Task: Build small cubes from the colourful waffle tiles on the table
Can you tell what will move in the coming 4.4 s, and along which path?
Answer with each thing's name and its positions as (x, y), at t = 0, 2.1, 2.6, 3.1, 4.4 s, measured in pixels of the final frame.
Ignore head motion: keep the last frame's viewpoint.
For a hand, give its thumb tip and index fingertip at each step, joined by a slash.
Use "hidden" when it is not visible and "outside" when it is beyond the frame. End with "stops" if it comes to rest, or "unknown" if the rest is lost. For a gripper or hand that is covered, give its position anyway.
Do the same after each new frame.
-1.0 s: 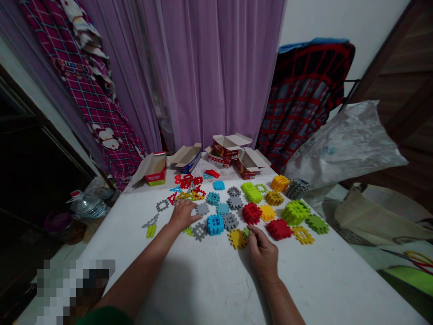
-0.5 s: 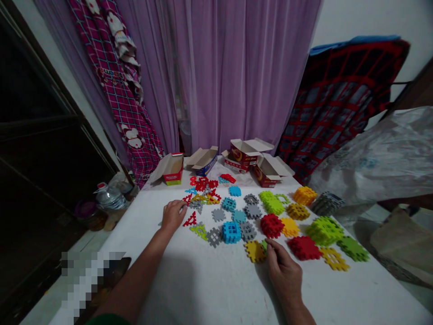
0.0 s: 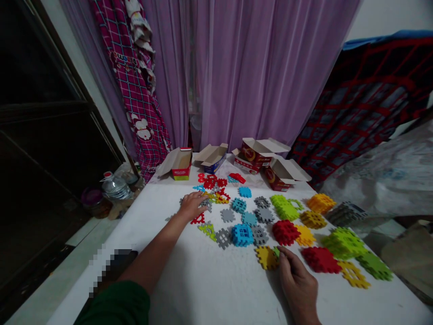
grey triangle tile: (206, 205) hidden (212, 214) (213, 213) hidden
right hand: (279, 257)/(277, 251) (280, 255)/(276, 249) (281, 255)/(276, 248) (283, 256)/(277, 249) (301, 268)/(291, 259)

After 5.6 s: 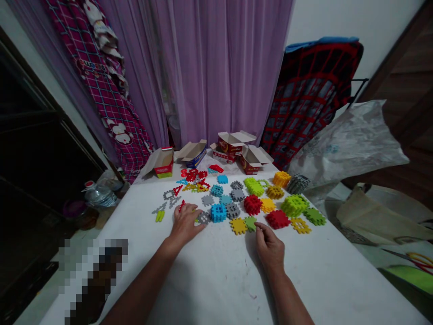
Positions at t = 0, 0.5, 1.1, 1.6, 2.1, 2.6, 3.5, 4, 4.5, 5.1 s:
grey square window tile: (203, 218) (198, 215) (222, 228) (227, 228) (234, 210) stops
lime green triangle tile: (189, 214) (189, 214) (189, 214) (189, 214) (189, 214) (189, 214) (189, 214) (189, 214) (186, 219) (184, 222)
left hand: (202, 223)/(202, 214) (198, 223)/(198, 210) (220, 236)/(220, 220) (227, 234)/(225, 218) (204, 224)/(204, 211) (201, 226)/(203, 214) (185, 219)/(185, 210) (189, 224)/(189, 219) (187, 222)/(188, 217) (181, 224)/(186, 220)
right hand: (257, 229)/(254, 226) (254, 232)/(251, 229) (233, 232)/(231, 235) (237, 228)/(236, 239) (238, 209)/(239, 222) (241, 213)/(242, 211) (253, 229)/(251, 227) (227, 239)/(225, 235) (201, 237)/(199, 237) (206, 236)/(202, 236)

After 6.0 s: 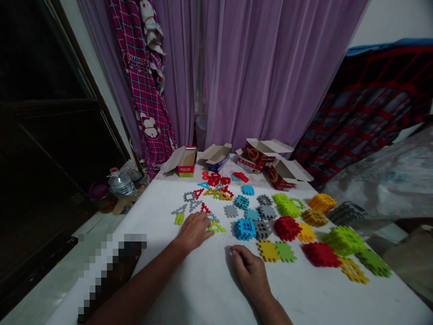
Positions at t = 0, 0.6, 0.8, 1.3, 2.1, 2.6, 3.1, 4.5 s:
grey triangle tile: (213, 218) (213, 218) (213, 218) (213, 218) (213, 218) (213, 218) (212, 217) (216, 202)
lime green triangle tile: hidden (217, 194) (215, 190) (215, 207) (217, 225) (218, 229) stops
left hand: (211, 234)/(208, 228) (216, 199)/(215, 198) (212, 194)/(210, 195) (214, 204)/(212, 203) (215, 230)/(215, 229) (215, 235)/(217, 232) (205, 217)/(208, 217) (185, 201)/(187, 201)

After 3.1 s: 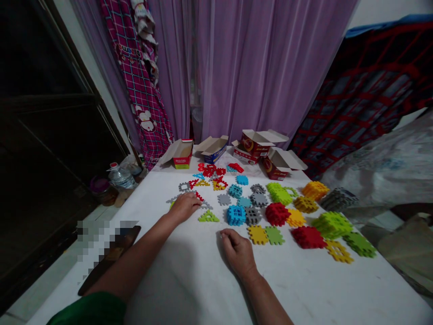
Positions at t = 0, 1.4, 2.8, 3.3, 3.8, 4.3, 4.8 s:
grey triangle tile: (205, 205) (210, 192) stops
grey triangle tile: (188, 194) (188, 194) (194, 198) (198, 195) (202, 187) (204, 188) (206, 190)
left hand: (198, 206)/(202, 205) (180, 191)/(182, 191) (193, 196)/(197, 200) (192, 198)/(196, 200) (198, 190)/(198, 189) (211, 193)/(210, 192) (210, 194)/(210, 192)
right hand: (224, 235)/(218, 235) (223, 235)/(218, 237) (223, 236)/(218, 237) (223, 235)/(219, 236) (259, 229)/(256, 226) (272, 228)/(269, 225) (272, 227)/(268, 225)

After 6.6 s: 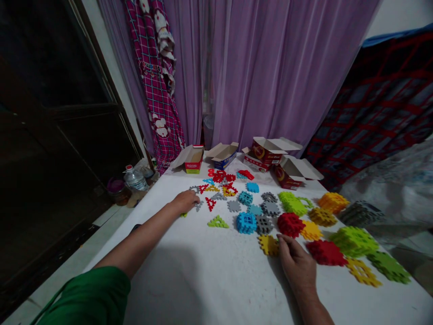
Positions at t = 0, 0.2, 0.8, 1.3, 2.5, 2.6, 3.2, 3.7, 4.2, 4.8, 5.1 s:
grey triangle tile: (198, 205) (199, 203) (220, 193) stops
yellow triangle tile: (229, 191) (229, 191) (229, 191) (229, 191) (229, 191) (229, 191) (229, 192) (216, 194) (202, 196) stops
left hand: (193, 204)/(198, 206) (194, 203)/(197, 204) (219, 194)/(220, 195) (218, 198)/(218, 198) (209, 211)/(209, 211) (211, 209)/(211, 209) (226, 191)/(226, 191) (204, 187)/(203, 188) (198, 198)/(201, 197) (208, 190)/(210, 190) (210, 187)/(210, 189)

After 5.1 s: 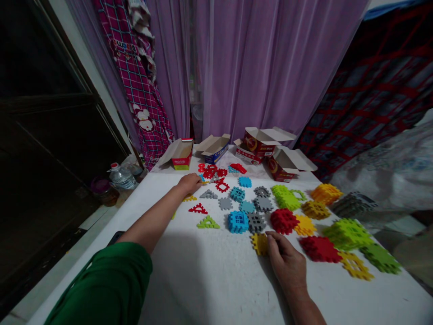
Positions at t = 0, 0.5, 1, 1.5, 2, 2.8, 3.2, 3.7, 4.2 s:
grey square frame tile: hidden hidden hidden hidden hidden (182, 184) (193, 185) (246, 210) (262, 226)
yellow triangle tile: (204, 183) (190, 189) (190, 189) (190, 197) stops
left hand: (200, 184)/(200, 186) (182, 189)/(185, 189) (187, 192)/(188, 191) (186, 201)/(187, 200) (187, 198)/(188, 196) (182, 188)/(180, 186) (195, 178)/(192, 184) (245, 210)/(236, 211) (256, 229)/(253, 222)
right hand: (268, 238)/(265, 235) (267, 239)/(265, 236) (268, 239)/(265, 236) (267, 240)/(264, 236) (267, 240)/(264, 237) (267, 239)/(264, 236) (267, 238)/(263, 236) (266, 234)/(262, 227) (280, 233)/(272, 230)

